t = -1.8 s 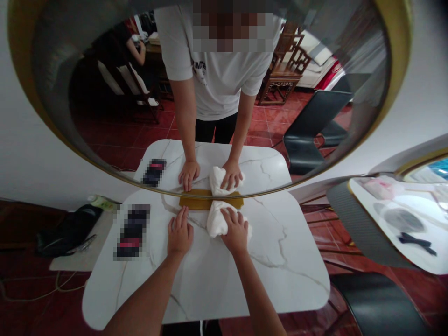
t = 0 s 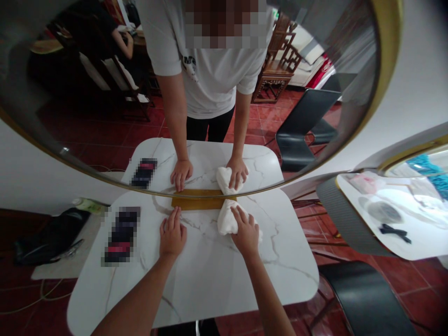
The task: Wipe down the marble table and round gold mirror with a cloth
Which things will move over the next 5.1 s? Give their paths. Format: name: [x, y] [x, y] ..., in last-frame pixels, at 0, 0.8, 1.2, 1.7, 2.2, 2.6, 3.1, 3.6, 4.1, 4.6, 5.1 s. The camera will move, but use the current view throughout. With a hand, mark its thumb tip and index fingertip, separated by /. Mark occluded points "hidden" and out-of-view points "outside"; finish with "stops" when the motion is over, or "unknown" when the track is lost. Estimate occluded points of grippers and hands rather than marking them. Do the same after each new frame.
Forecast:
white cleaning cloth: [232, 218] [232, 220] [236, 217] [236, 218] [234, 222] [237, 215] [239, 213] [237, 217] [232, 224] [229, 229] [200, 223]
left hand: [181, 224]/[181, 208] [183, 227]/[185, 210] [211, 225]/[218, 210] [216, 224]/[220, 209] [216, 224]/[220, 209] [215, 224]/[220, 209] [215, 224]/[220, 209] [215, 224]/[220, 209] [215, 225]/[220, 209] [191, 223]/[195, 208] [181, 225]/[181, 209]
right hand: [236, 230]/[233, 207] [236, 233]/[233, 209] [240, 225]/[237, 203] [240, 227]/[235, 205] [238, 231]/[234, 209] [241, 223]/[238, 201] [241, 219]/[239, 198] [241, 225]/[238, 203] [236, 234]/[233, 210] [232, 239]/[228, 215] [203, 233]/[199, 210]

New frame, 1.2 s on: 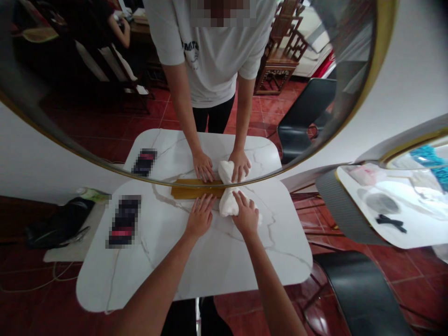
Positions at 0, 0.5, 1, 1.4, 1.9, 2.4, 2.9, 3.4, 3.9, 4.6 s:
white cleaning cloth: [234, 204] [234, 206] [231, 209] [235, 203] [236, 201] [235, 205] [230, 211] [226, 215] [198, 210] [212, 208]
left hand: [209, 212]/[216, 197] [214, 211]/[218, 197] [213, 211]/[218, 197] [213, 211]/[218, 197] [213, 211]/[218, 197] [213, 211]/[218, 197] [213, 212]/[218, 197] [189, 210]/[193, 195] [180, 211]/[180, 196] [178, 210]/[180, 196]
right hand: [237, 213]/[235, 192] [237, 214]/[233, 193] [235, 218]/[231, 197] [238, 211]/[236, 190] [238, 207]/[237, 187] [238, 212]/[235, 192] [233, 220]/[230, 198] [229, 225]/[226, 202] [201, 219]/[197, 197] [213, 218]/[212, 196]

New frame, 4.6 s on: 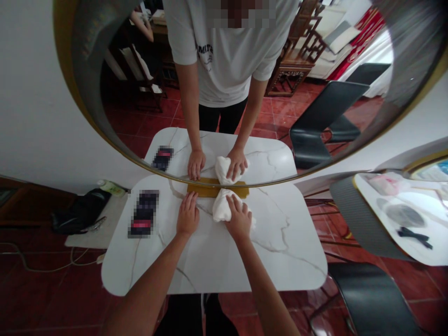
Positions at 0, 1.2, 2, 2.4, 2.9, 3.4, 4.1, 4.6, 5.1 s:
white cleaning cloth: [228, 207] [190, 211] [193, 213] [201, 218] [200, 215] [204, 219] [211, 221] [201, 220] [198, 217]
left hand: [195, 207]/[198, 193] [188, 196]/[192, 185] [191, 200]/[195, 187] [200, 207]/[205, 194] [197, 202]/[200, 189] [204, 209]/[208, 196] [211, 210]/[216, 197] [200, 209]/[203, 195] [194, 205]/[197, 192]

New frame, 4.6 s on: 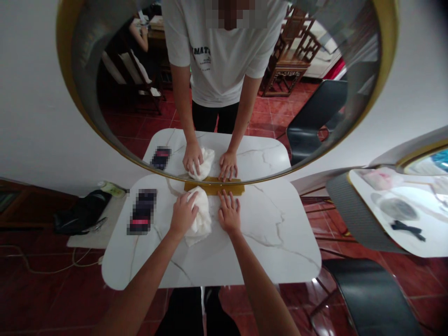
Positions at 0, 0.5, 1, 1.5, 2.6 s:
left hand: [195, 205]/[198, 192] [190, 202]/[192, 189] [191, 203]/[194, 191] [188, 197]/[191, 185] [196, 210]/[200, 197]

